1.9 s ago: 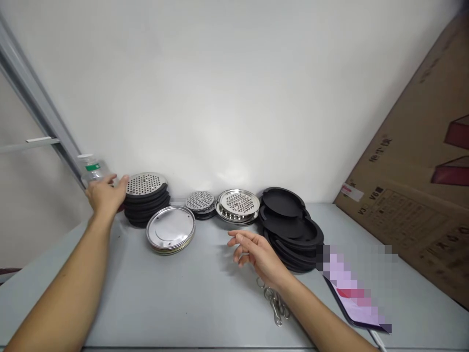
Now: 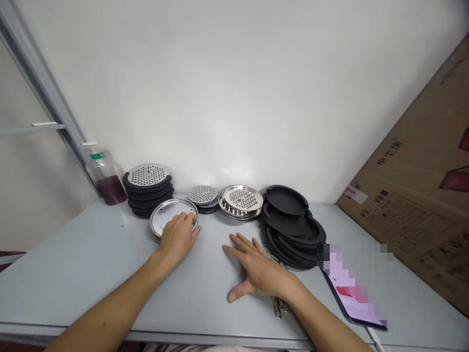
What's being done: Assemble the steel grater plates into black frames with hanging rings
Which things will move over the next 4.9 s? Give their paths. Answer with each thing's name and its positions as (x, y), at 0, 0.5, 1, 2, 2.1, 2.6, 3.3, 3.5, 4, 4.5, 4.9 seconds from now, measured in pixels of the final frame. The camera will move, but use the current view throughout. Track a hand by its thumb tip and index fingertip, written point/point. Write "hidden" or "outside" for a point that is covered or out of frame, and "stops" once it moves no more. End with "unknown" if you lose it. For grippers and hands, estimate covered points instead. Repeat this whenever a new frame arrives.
round plain steel plate: (174, 218) (174, 218) (173, 216) (218, 240) (222, 249) (223, 261) (227, 270) stops
left hand: (197, 226)/(194, 223) (195, 223)/(193, 227) (194, 223)/(199, 220) (232, 265)/(237, 271) (236, 274)/(239, 283) (244, 286)/(249, 278) (210, 244)/(222, 237) (210, 247)/(224, 244) (214, 251)/(231, 246) (217, 236)/(223, 230) (204, 204)/(205, 197)

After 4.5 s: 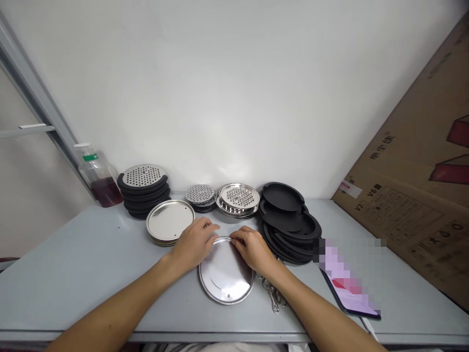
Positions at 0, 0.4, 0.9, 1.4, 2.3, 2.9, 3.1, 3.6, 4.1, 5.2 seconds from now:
round plain steel plate: (227, 270) (227, 271) (226, 270) (227, 270) (227, 270) (227, 270) (227, 270) (227, 270) (227, 270) (221, 255)
small perforated steel grater disc: (200, 194) (200, 194) (200, 194) (202, 191) (203, 187) (227, 238) (229, 239) (226, 239) (232, 257) (238, 234)
left hand: (214, 235)/(220, 228) (201, 203)/(201, 196) (201, 202)/(203, 199) (202, 198)/(204, 198) (193, 190)/(194, 187) (221, 258)/(230, 257) (227, 261)/(235, 239) (221, 266)/(224, 214) (210, 240)/(220, 230) (207, 242)/(216, 243)
right hand: (234, 240)/(228, 239) (235, 242)/(229, 239) (235, 242)/(230, 237) (235, 241)/(230, 236) (243, 225)/(237, 219) (238, 230)/(236, 224) (240, 232)/(237, 221) (238, 236)/(236, 218) (241, 243)/(234, 228) (248, 223)/(247, 213)

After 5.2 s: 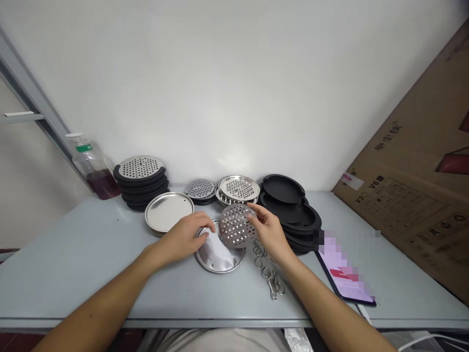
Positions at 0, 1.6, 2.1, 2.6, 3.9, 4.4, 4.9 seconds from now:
round plain steel plate: (220, 246) (222, 275) (221, 275) (221, 274) (226, 257) stops
small perforated steel grater disc: (237, 226) (245, 226) (244, 227) (244, 228) (224, 247) (224, 251) (224, 253)
left hand: (206, 234)/(215, 235) (228, 243)/(233, 236) (230, 243)/(234, 241) (229, 240)/(234, 242) (210, 233)/(217, 225) (213, 240)/(218, 230) (216, 242)/(227, 234)
right hand: (248, 215)/(246, 205) (255, 207)/(252, 202) (254, 208)/(250, 203) (254, 209)/(250, 204) (235, 234)/(230, 226) (239, 238)/(231, 230) (238, 239)/(231, 227)

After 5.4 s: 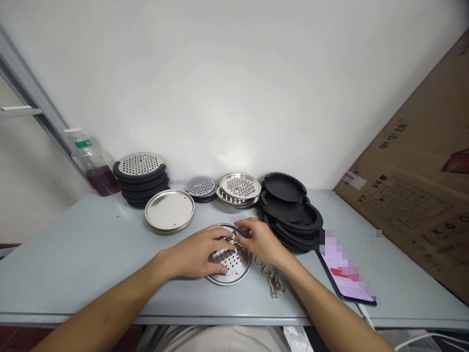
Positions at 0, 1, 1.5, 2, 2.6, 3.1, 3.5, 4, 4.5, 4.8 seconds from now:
left hand: (226, 274)/(239, 250) (219, 239)/(230, 235) (206, 235)/(209, 237) (205, 235)/(209, 241) (203, 243)/(211, 240) (210, 237)/(214, 236) (232, 276)/(242, 246) (229, 274)/(238, 248) stops
right hand: (239, 236)/(234, 224) (247, 237)/(234, 235) (234, 238)/(226, 227) (220, 255)/(211, 247) (218, 260)/(210, 246) (249, 228)/(239, 230) (252, 238)/(240, 238) (248, 236)/(238, 242) (247, 238)/(238, 246) (245, 239)/(237, 246)

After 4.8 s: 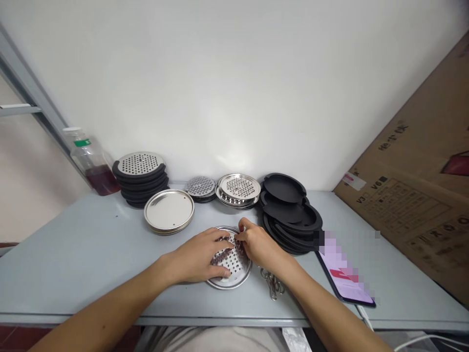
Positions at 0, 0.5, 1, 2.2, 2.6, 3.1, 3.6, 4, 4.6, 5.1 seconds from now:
round plain steel plate: (226, 257) (225, 254) (221, 253) (216, 261) stops
small perforated steel grater disc: (227, 255) (225, 252) (221, 251) (217, 257) stops
left hand: (229, 278)/(237, 250) (225, 271)/(237, 228) (204, 235)/(218, 228) (200, 234)/(212, 235) (202, 235)/(211, 237) (202, 235)/(212, 238) (201, 236)/(211, 244) (203, 233)/(213, 238) stops
right hand: (245, 240)/(236, 247) (245, 232)/(234, 227) (221, 264)/(212, 246) (216, 264)/(213, 237) (214, 267)/(211, 234) (214, 269)/(211, 234) (216, 268)/(211, 235) (221, 252)/(215, 234) (236, 233)/(229, 227) (260, 209)/(256, 206)

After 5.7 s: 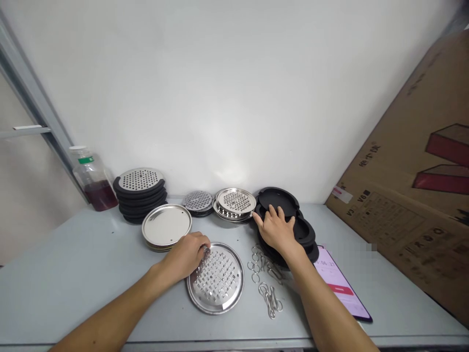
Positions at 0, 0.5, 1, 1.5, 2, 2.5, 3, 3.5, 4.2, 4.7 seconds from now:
round plain steel plate: (215, 278) (214, 280) (221, 274) (221, 276) (221, 276) (219, 276) (243, 282) (268, 288) (262, 297) (261, 278)
small perforated steel grater disc: (215, 275) (214, 277) (221, 272) (221, 274) (221, 274) (219, 275) (242, 280) (267, 286) (262, 295) (261, 276)
round black plastic frame: (278, 202) (286, 199) (247, 209) (216, 239) (210, 236) (207, 235) (210, 241) (211, 268) (207, 278) (211, 276)
left hand: (203, 247)/(211, 251) (202, 247)/(211, 252) (211, 242)/(217, 244) (200, 219)/(206, 223) (200, 220)/(200, 209) (197, 219)/(198, 207) (200, 226)/(203, 210) (196, 254)/(198, 235) (185, 264)/(196, 240) (187, 266)/(197, 240)
right hand: (254, 216)/(264, 214) (268, 211)/(277, 201) (266, 226)/(262, 225) (241, 251)/(238, 258) (235, 318)/(234, 258) (223, 327)/(220, 246) unknown

